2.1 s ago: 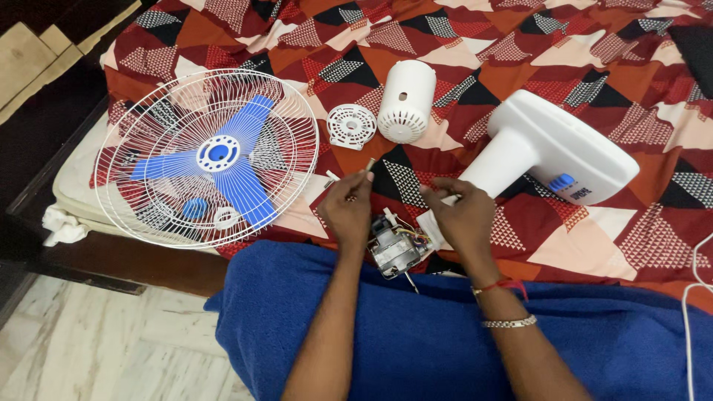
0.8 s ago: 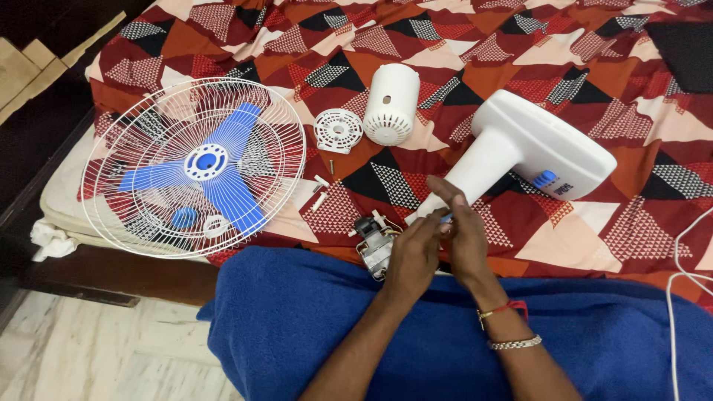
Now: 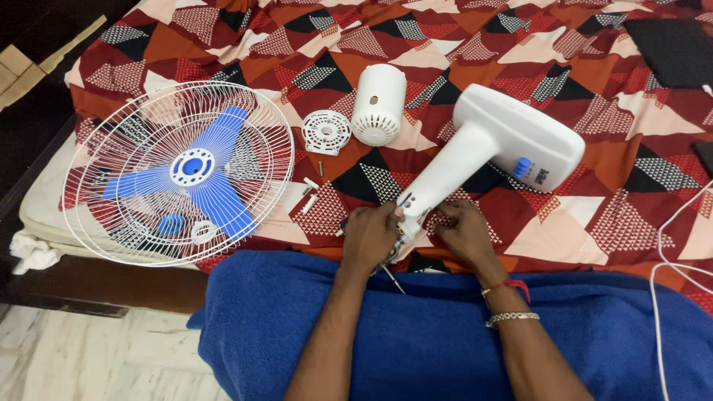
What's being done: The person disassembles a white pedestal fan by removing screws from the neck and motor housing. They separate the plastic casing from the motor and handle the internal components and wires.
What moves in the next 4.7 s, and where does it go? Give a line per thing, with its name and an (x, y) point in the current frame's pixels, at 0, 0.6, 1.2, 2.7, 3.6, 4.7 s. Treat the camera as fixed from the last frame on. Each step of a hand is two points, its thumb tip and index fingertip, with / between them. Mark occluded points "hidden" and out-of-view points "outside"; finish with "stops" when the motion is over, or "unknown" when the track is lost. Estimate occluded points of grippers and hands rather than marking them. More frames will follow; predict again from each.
white fan base with neck: (492, 139) (492, 139) (492, 139) (492, 139) (492, 139) (552, 164)
metal fan motor with white bracket: (390, 242) (396, 244) (366, 233) (366, 233) (394, 242) (368, 228)
small metal nut: hidden hidden (420, 214) hidden (337, 172) (337, 172)
small blue screwdriver: hidden hidden (422, 204) (431, 217) hidden hidden
left hand: (399, 210)/(396, 214) (403, 216)/(400, 220) (424, 221)/(413, 201) (335, 170)/(331, 148) (411, 221)/(385, 187) (411, 241)/(402, 202)
right hand: (437, 228)/(436, 206) (438, 226)/(436, 222) (430, 212)/(426, 204) (437, 206)/(445, 187) (466, 197)/(466, 192) (459, 212)/(441, 170)

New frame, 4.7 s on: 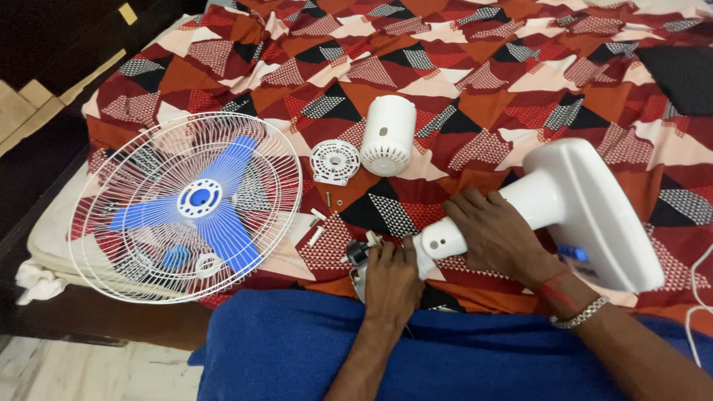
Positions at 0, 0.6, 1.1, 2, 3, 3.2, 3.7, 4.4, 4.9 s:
white fan base with neck: (563, 203) (625, 181) (592, 159) (558, 164) stops
metal fan motor with white bracket: (370, 267) (368, 263) (370, 262) (371, 259) (392, 287) (388, 280) (394, 275) (396, 272) (399, 270)
small blue screwdriver: hidden hidden hidden (505, 202) (468, 249) (458, 244) (450, 243) (548, 240) (607, 240)
left hand: (415, 276)/(405, 235) (414, 280)/(400, 238) (416, 280)/(401, 238) (416, 281)/(405, 237) (385, 245)/(343, 231) (359, 240)/(355, 262) (385, 251)/(365, 251) (381, 245)/(368, 249) (383, 245)/(370, 249)
right hand: (465, 248)/(446, 205) (517, 218)/(500, 177) (513, 219)/(487, 191) (489, 215)/(486, 184) (450, 243)/(453, 236) (442, 241)/(442, 235) (436, 239)/(439, 234) (540, 242)/(549, 227) (606, 239)/(616, 239)

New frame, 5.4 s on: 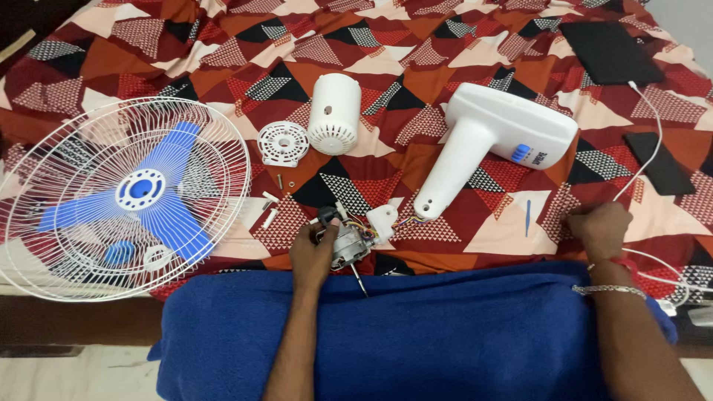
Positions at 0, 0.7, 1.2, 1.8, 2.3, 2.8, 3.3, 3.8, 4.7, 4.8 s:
metal fan motor with white bracket: (348, 243) (348, 241) (346, 238) (346, 239) (350, 237) (348, 237) (350, 235) (352, 231) (338, 229) (338, 229)
left hand: (335, 223)/(322, 229) (334, 222)/(322, 228) (352, 225)/(332, 227) (352, 227)/(328, 226) (351, 226)/(334, 228) (354, 224)/(321, 224) (359, 231)/(337, 228) (356, 235)/(334, 208) (346, 222)/(335, 210) (343, 220)/(333, 209)
right hand: (567, 217)/(579, 214) (565, 211)/(574, 212) (491, 184)/(495, 181) (389, 239)/(394, 238) (374, 219)/(375, 220) (377, 247)/(390, 256) (394, 232)/(384, 235) (401, 230)/(392, 235) (385, 232)/(376, 233) (379, 237)/(372, 236)

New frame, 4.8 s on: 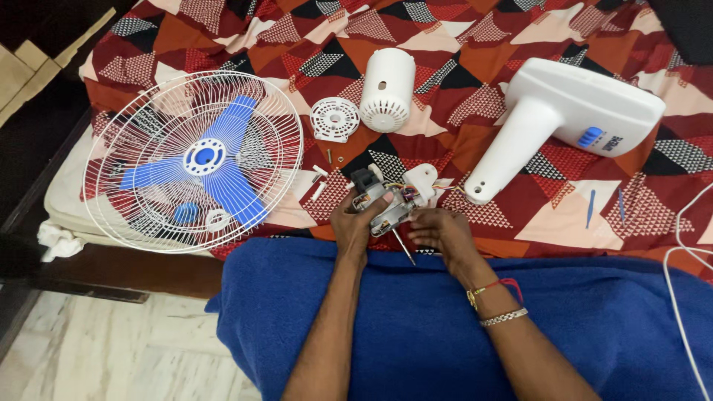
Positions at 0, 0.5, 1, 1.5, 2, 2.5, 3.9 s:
small blue screwdriver: (590, 207) (590, 207) (590, 207) (590, 207) (590, 207) (581, 209) (436, 222)
left hand: (388, 197)/(378, 186) (387, 198)/(377, 186) (387, 200)/(376, 185) (394, 206)/(378, 189) (381, 200)/(371, 183) (386, 201)/(372, 191) (411, 214)/(380, 178)
right hand: (421, 218)/(413, 217) (412, 207)/(407, 213) (411, 199)/(411, 211) (414, 200)/(410, 212) (497, 169)/(489, 185) (578, 202)/(597, 209) (438, 187)/(416, 205)

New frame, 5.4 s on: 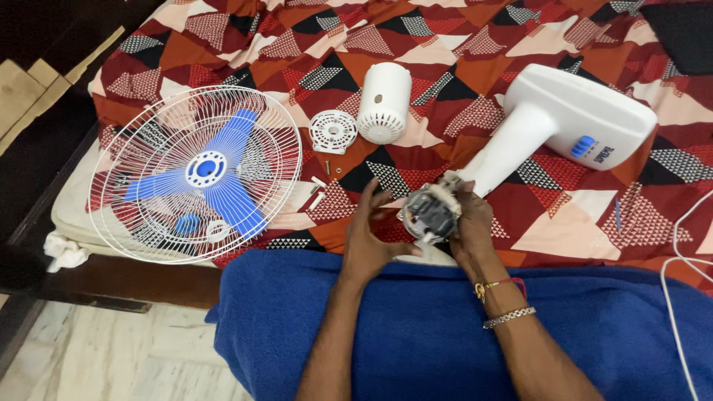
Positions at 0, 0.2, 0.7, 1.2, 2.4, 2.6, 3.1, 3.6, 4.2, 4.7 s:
metal fan motor with white bracket: (430, 214) (441, 213) (441, 214) (430, 216) (413, 226) (410, 227) (406, 234) stops
small blue screwdriver: hidden hidden hidden hidden (475, 195) (445, 195) (408, 210) (405, 217) (409, 216) (396, 227)
left hand: (419, 247)/(381, 187) (412, 254)/(404, 225) (418, 284)/(412, 290) (404, 256)/(405, 228) (420, 250)/(405, 207) (420, 249)/(406, 207) (420, 252)/(405, 209) (416, 244)/(409, 213) stops
right hand: (472, 179)/(445, 187) (486, 182)/(457, 181) (483, 181)/(456, 183) (465, 188)/(452, 184) (504, 189)/(477, 193) (451, 198)/(439, 200) (409, 222)/(410, 213) (404, 216)/(410, 212) (406, 214)/(416, 200) (402, 216)/(401, 208)

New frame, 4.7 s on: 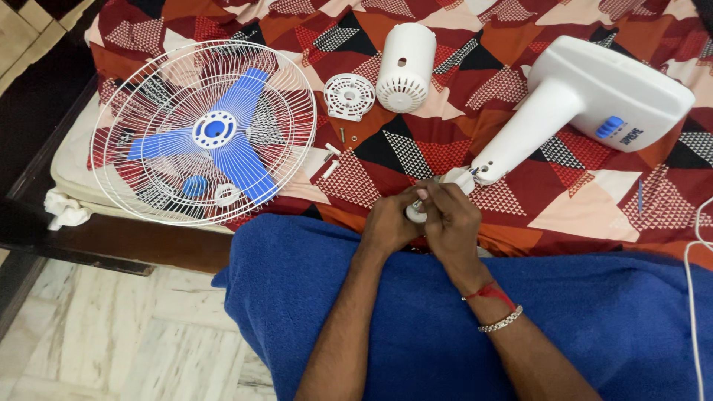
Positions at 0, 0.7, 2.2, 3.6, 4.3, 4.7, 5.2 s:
left hand: (431, 220)/(425, 189) (431, 220)/(426, 189) (406, 212)/(415, 185) (407, 211)/(415, 188) (421, 227)/(421, 193) stops
right hand: (423, 191)/(422, 183) (428, 194)/(422, 184) (428, 187)/(427, 174) (427, 187)/(427, 175) (421, 197)/(428, 188) (428, 203)/(424, 198) (421, 202)/(432, 198)

